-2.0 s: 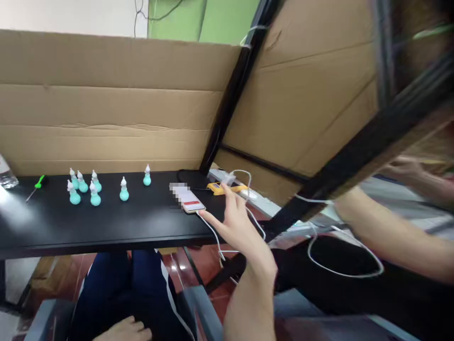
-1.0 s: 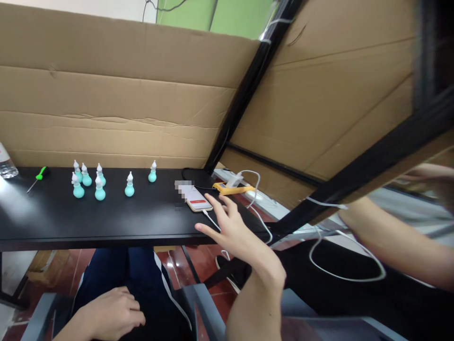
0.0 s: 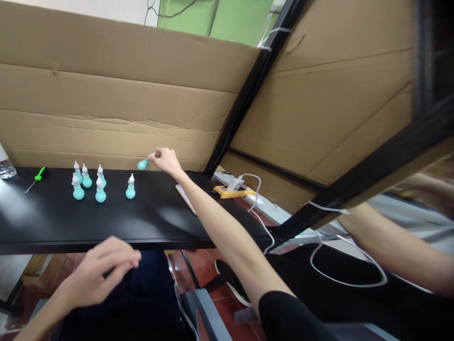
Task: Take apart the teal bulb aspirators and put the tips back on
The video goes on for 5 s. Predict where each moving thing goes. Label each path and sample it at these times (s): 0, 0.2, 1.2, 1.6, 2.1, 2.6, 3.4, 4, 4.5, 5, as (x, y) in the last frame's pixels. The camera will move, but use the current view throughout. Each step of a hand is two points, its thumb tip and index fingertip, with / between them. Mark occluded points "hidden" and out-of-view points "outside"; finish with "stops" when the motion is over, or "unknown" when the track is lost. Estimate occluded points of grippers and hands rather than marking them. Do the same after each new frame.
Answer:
teal aspirator bulb: (143, 165) (133, 150) (132, 162) (131, 163) (137, 166) (137, 164) (126, 160) (126, 177) hidden hidden
teal aspirator bulb: (131, 192) (131, 192) (131, 192) (131, 192) (131, 192) (131, 192) (131, 192) (139, 176) (137, 172) (136, 177)
white aspirator tip: (154, 154) (149, 150) (149, 180) (154, 188) stops
white aspirator tip: (131, 178) (131, 178) (131, 178) (131, 178) (131, 178) (131, 178) (131, 178) (146, 163) (146, 166) (149, 178)
clear aspirator collar: hidden hidden (139, 160) (138, 159) (144, 166) (147, 164) (156, 183) stops
left hand: (124, 259)/(138, 265) (118, 188)/(129, 180) (134, 164)/(135, 161) (134, 165)/(134, 162) (138, 167)/(142, 163) (146, 166)/(144, 161) (127, 163)/(129, 156) (127, 171)/(129, 171) (145, 169)/(143, 167) (141, 176)/(143, 172)
right hand: (149, 157)/(150, 161) (145, 146)/(147, 154) (144, 178)/(145, 181) (142, 158)/(139, 160) (136, 156)/(141, 164) (143, 155)/(145, 161) (149, 169)/(143, 165) (141, 166)/(139, 168) (137, 163)/(145, 167) (148, 176)/(150, 180)

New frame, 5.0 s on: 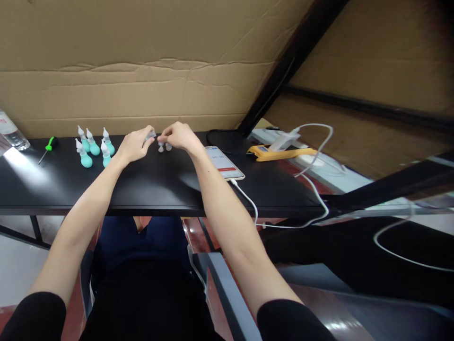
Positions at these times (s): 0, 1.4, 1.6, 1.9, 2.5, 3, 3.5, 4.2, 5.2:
teal aspirator bulb: (145, 141) (146, 132) (151, 138) (151, 148) (148, 150) stops
teal aspirator bulb: (109, 149) (109, 149) (109, 149) (109, 149) (109, 149) (108, 138) (141, 126) (147, 133) (137, 125)
white aspirator tip: (105, 133) (105, 133) (105, 133) (105, 133) (105, 133) (115, 122) (158, 116) (176, 146) (176, 148)
clear aspirator collar: (151, 134) (174, 135) (171, 147) (171, 150) hidden hidden (170, 151) stops
clear aspirator collar: hidden hidden hidden hidden hidden hidden (152, 121) (154, 129) (161, 134)
left hand: (151, 140)/(154, 136) (156, 131)/(158, 112) (155, 142)/(162, 122) (151, 154)/(161, 128) (150, 142)/(157, 128) (150, 143)/(156, 139) (152, 126)/(149, 121) (149, 135)/(151, 129) (148, 123)/(148, 121)
right hand: (160, 140)/(161, 143) (169, 136)/(173, 137) (173, 153)/(173, 149) (172, 157)/(171, 152) (130, 127)/(122, 126) (118, 122)/(115, 124) (150, 116)/(160, 120) (181, 147)/(173, 146) (151, 138)/(160, 138)

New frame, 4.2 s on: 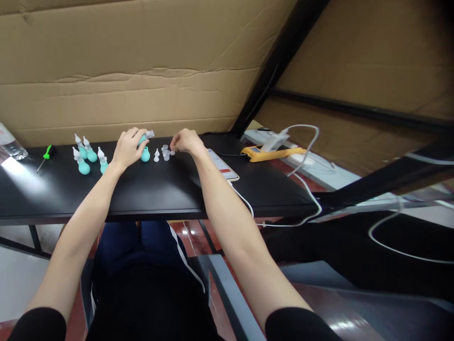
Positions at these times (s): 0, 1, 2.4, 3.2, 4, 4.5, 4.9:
teal aspirator bulb: (143, 139) (134, 132) (139, 149) stops
teal aspirator bulb: (104, 168) (104, 168) (104, 168) (104, 168) (104, 168) (113, 161) (118, 157)
white aspirator tip: (100, 152) (100, 152) (100, 152) (100, 152) (100, 152) (116, 151) (127, 150)
clear aspirator collar: (150, 134) (157, 140) hidden hidden hidden hidden hidden
left hand: (146, 141)/(147, 135) (144, 130)/(144, 127) (141, 143)/(140, 146) (137, 142)/(139, 147) (138, 145)/(140, 147) (117, 132)/(116, 123) (122, 159)/(123, 159)
right hand: (177, 151)/(170, 150) (148, 144)/(156, 144) (149, 143)/(149, 147) (148, 143)/(149, 147) (149, 144)/(150, 148) (145, 137)/(145, 141) (125, 142)/(128, 147)

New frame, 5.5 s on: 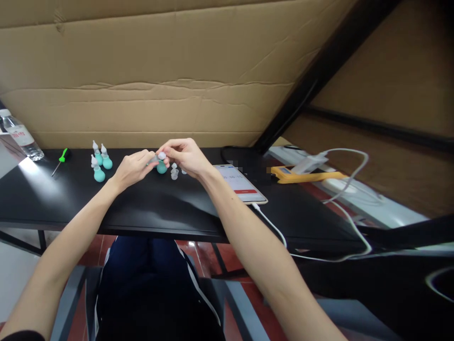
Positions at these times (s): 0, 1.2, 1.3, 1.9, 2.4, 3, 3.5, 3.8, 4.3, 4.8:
teal aspirator bulb: (150, 160) (152, 167) (152, 168) (147, 163) (152, 168) stops
teal aspirator bulb: (99, 175) (99, 175) (99, 175) (99, 175) (99, 175) (99, 175) (118, 167) (129, 163) (140, 163) (139, 160)
white aspirator tip: (162, 155) (185, 178) (185, 178) (185, 178) (185, 178) (185, 178) (185, 178) (185, 178) hidden hidden
white aspirator tip: (93, 160) (93, 160) (93, 160) (93, 160) (93, 160) (109, 155) (121, 151) (128, 148) (156, 159) (175, 152)
clear aspirator collar: hidden (159, 168) (160, 168) (181, 150) (191, 171) (190, 172) (190, 172) (190, 172) hidden hidden
left hand: (156, 163)/(153, 160) (163, 177)/(159, 155) (164, 178)/(160, 154) (159, 168)/(155, 148) (154, 174)/(154, 151) (127, 143)/(124, 132) (108, 151)/(98, 138) (129, 152)/(127, 133) (153, 163)/(152, 143) (148, 159)/(141, 154)
right hand: (156, 150)/(157, 157) (151, 166)/(156, 172) (154, 166)/(156, 171) (175, 148)/(177, 155) (185, 172)/(196, 172) (175, 151)/(183, 152) (172, 141)/(176, 144) (161, 141)/(162, 145) (145, 152)/(148, 155) (156, 136)/(159, 145)

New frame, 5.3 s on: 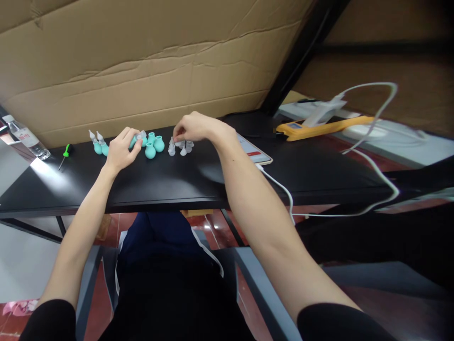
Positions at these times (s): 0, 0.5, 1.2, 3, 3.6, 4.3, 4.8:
teal aspirator bulb: (105, 150) (105, 150) (105, 150) (105, 150) (113, 144) (141, 144) (129, 142)
white aspirator tip: (99, 135) (99, 135) (99, 135) (99, 135) (103, 127) (150, 131) (172, 130)
clear aspirator collar: (142, 136) (142, 138) (148, 142) hidden (164, 142) hidden hidden
clear aspirator collar: hidden hidden hidden hidden hidden (150, 140) (134, 132)
left hand: (141, 140)/(140, 138) (141, 140)/(140, 139) (148, 144)/(150, 127) (125, 136)/(125, 130) (107, 129)/(107, 133) (147, 146)/(145, 135) (135, 137)/(136, 134)
right hand: (169, 144)/(175, 143) (169, 140)/(172, 141) (146, 143)/(149, 148) (165, 137)/(156, 136) (158, 125)/(152, 126) (142, 123)/(146, 136) (176, 126)/(168, 129)

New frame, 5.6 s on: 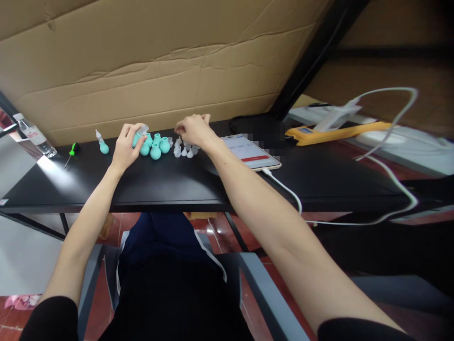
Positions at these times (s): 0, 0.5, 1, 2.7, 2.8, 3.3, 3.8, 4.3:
teal aspirator bulb: (136, 138) (144, 142) (131, 136) (134, 149) (134, 149) hidden hidden hidden
teal aspirator bulb: (104, 148) (104, 148) (104, 148) (107, 135) (120, 138) (143, 143) (139, 141) (134, 140)
white aspirator tip: (98, 134) (98, 134) (98, 134) (106, 117) (126, 122) (153, 138) (178, 127) hidden
clear aspirator collar: (143, 130) (153, 140) (162, 135) (167, 154) stops
left hand: (146, 136)/(143, 127) (155, 143)/(149, 134) (141, 132)/(140, 131) (113, 125)/(109, 127) (128, 131)/(121, 130) (155, 149)/(145, 142) (148, 145)/(142, 139) (143, 137)/(139, 134)
right hand: (179, 130)/(172, 134) (149, 142)/(149, 142) (154, 142)/(157, 138) (154, 133)/(151, 134) (150, 134)/(146, 131) (148, 138)/(146, 141) (166, 122)/(172, 125) (190, 113)/(196, 117)

